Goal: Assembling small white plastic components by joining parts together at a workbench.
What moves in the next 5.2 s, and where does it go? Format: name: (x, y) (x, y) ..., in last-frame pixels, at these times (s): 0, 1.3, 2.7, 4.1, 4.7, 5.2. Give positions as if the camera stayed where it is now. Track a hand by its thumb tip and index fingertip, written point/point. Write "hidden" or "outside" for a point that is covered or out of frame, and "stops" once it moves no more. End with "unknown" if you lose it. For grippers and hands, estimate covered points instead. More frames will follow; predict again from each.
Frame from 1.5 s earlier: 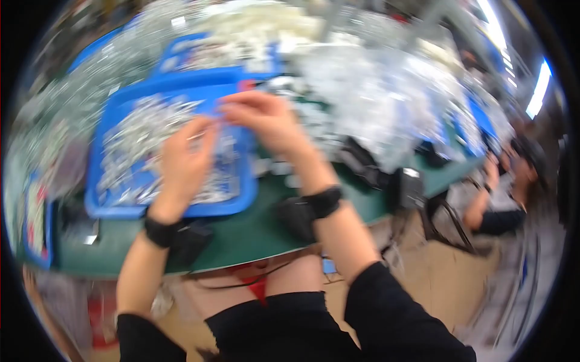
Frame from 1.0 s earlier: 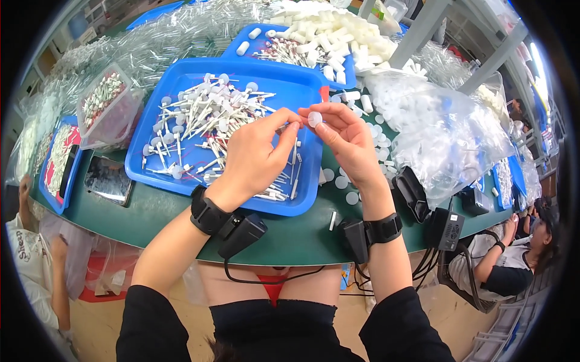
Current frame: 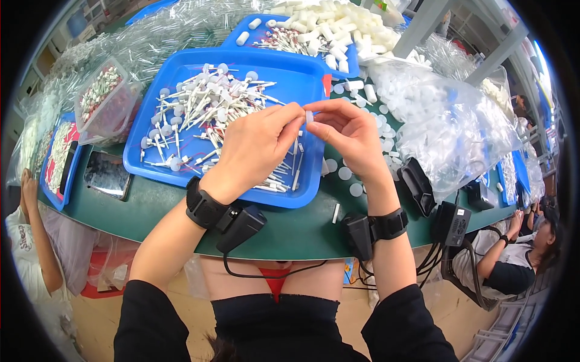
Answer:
translucent white round cap: (309, 118) hidden (338, 117) (336, 127) (333, 126) hidden
left hand: (297, 122)/(300, 113) (271, 117)/(279, 112) (298, 124)/(305, 118) (290, 123)/(300, 123) stops
right hand: (310, 128)/(309, 110) (304, 117)/(304, 101) (327, 124)/(328, 110) (325, 131)/(325, 122) (323, 130)/(323, 122) (323, 121)/(317, 121)

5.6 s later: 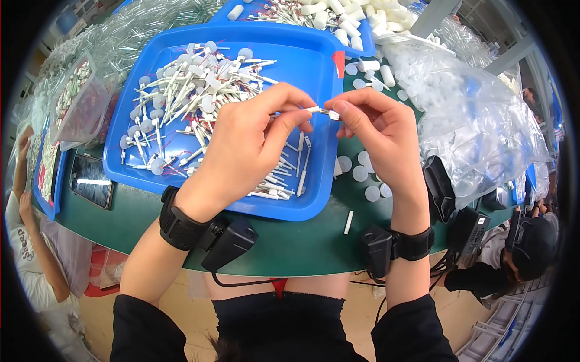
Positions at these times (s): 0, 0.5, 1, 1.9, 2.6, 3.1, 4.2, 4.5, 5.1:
thin white stick component with wires: (316, 110) (311, 112) (303, 113) (304, 113) (304, 113) (311, 112) (300, 108) (292, 108) (298, 98)
left hand: (300, 111)/(306, 109) (304, 117)/(310, 108) (301, 122)/(302, 109) (297, 117)/(299, 111) (293, 117)/(293, 114) (293, 115)/(294, 116) (290, 111)/(298, 105) (285, 112)/(296, 103) (270, 99)/(271, 100)
right hand: (340, 106)/(332, 105) (339, 104)/(330, 104) (331, 102)/(328, 95) (328, 121)/(328, 109) (326, 120)/(328, 109) (329, 119)/(327, 109) (319, 117)/(323, 109) (320, 115)/(320, 107) (322, 108)/(324, 99)

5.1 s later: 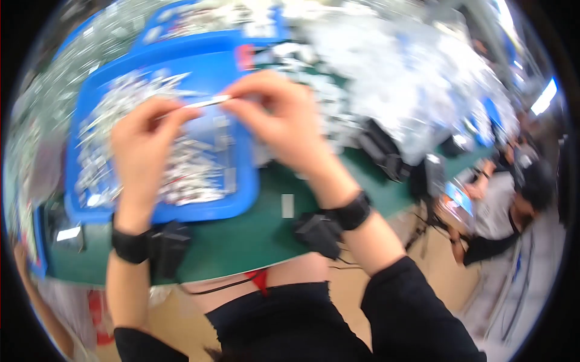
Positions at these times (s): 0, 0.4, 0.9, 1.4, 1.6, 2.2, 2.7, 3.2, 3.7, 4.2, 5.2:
thin white stick component with wires: (207, 102) (194, 97) (186, 102) (187, 96) (186, 96) (187, 94) (183, 100) (185, 102) (186, 93) (185, 95) (203, 107)
left hand: (183, 110)/(185, 111) (163, 109)/(173, 102) (155, 111)/(162, 105) (155, 108)/(164, 100) (156, 110)/(163, 98) (154, 107)/(164, 93) (153, 106)/(159, 104) (150, 110)/(159, 102) (154, 105)/(161, 92) (155, 106)/(161, 95) (181, 119)/(190, 113)
right hand: (230, 104)/(231, 95) (226, 100)/(228, 92) (216, 109)/(219, 100) (218, 101)/(222, 95) (217, 103)/(223, 97) (217, 100)/(221, 93) (215, 106)/(219, 100) (214, 109)/(218, 102) (213, 102)/(216, 100) (213, 102)/(216, 97) (223, 107)/(225, 102)

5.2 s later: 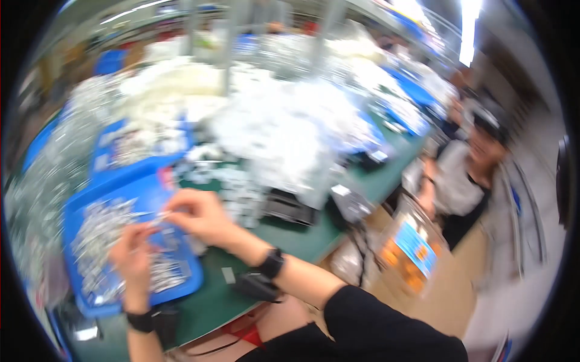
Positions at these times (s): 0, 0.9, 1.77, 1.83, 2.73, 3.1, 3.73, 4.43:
thin white stick component with wires: (156, 220) (177, 221) (190, 209) (181, 207) hidden hidden hidden hidden
left hand: (144, 231)/(149, 226) (171, 230)/(170, 224) (176, 223)/(174, 219) (168, 222)/(166, 219) unknown
right hand: (169, 216)/(169, 212) (181, 219)/(173, 202) (202, 176)/(199, 196) (202, 175)/(200, 195) unknown

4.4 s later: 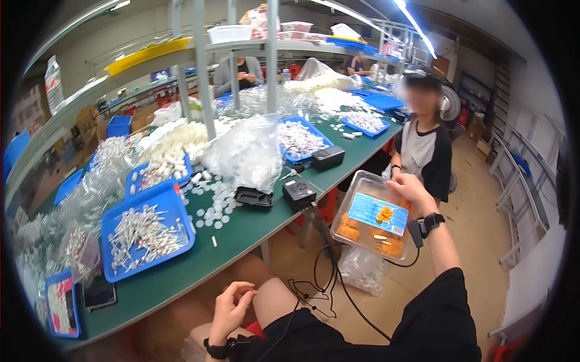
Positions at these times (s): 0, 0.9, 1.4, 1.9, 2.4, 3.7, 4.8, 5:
clear plastic snack box with blue label: (373, 215) (270, 300) (259, 335) (254, 336) (253, 336) (259, 340) (240, 326) (242, 323)
black electronic box with cables: (299, 194) (299, 194) (299, 194) (299, 194) (299, 194) (299, 194) (331, 264) (344, 232)
left hand: (252, 292)/(253, 285) (228, 286)/(231, 255) (206, 301)/(224, 311) (231, 312)/(235, 311) (223, 310)/(231, 314) (225, 310)/(232, 311) (203, 302)/(209, 302) (206, 296)/(213, 296)
right hand: (390, 183)/(397, 189) (278, 256)/(279, 254) (249, 305)/(245, 298) (229, 294)/(241, 300) (229, 298)/(237, 301) (234, 299)/(241, 298) (374, 266)/(373, 271) (401, 228)/(398, 235)

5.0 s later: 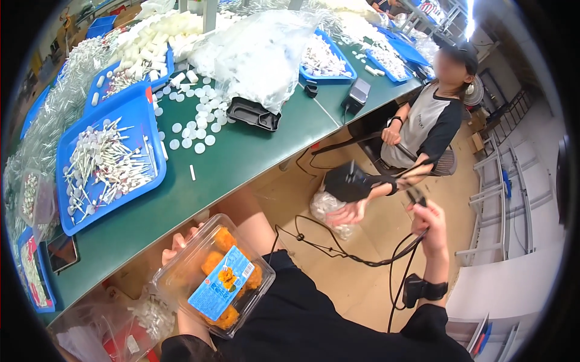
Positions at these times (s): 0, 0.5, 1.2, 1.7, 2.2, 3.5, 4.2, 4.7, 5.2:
clear plastic snack box with blue label: (216, 275) (207, 280) (201, 292) (195, 284) (199, 285) (189, 289) (196, 297) (203, 294) (180, 187)
black electronic box with cables: (348, 182) (338, 98) (302, 106) (302, 106) (302, 106) (302, 106) (302, 106) (302, 106) hidden
left hand: (175, 250)/(184, 251) (167, 259)/(183, 257) (177, 263)/(192, 262) (167, 265)/(184, 270) (170, 272)/(190, 268) (158, 272)/(164, 276) (151, 278)/(162, 237) (149, 270)/(172, 246) (160, 254)/(203, 246)
right hand: (415, 204)/(408, 209) (368, 86)/(362, 89) (183, 257)/(165, 242) (160, 293)/(155, 283) (170, 292)/(173, 282) (190, 305)/(184, 288) (206, 283)/(196, 271) (211, 284)/(203, 275) (216, 124)/(216, 132)

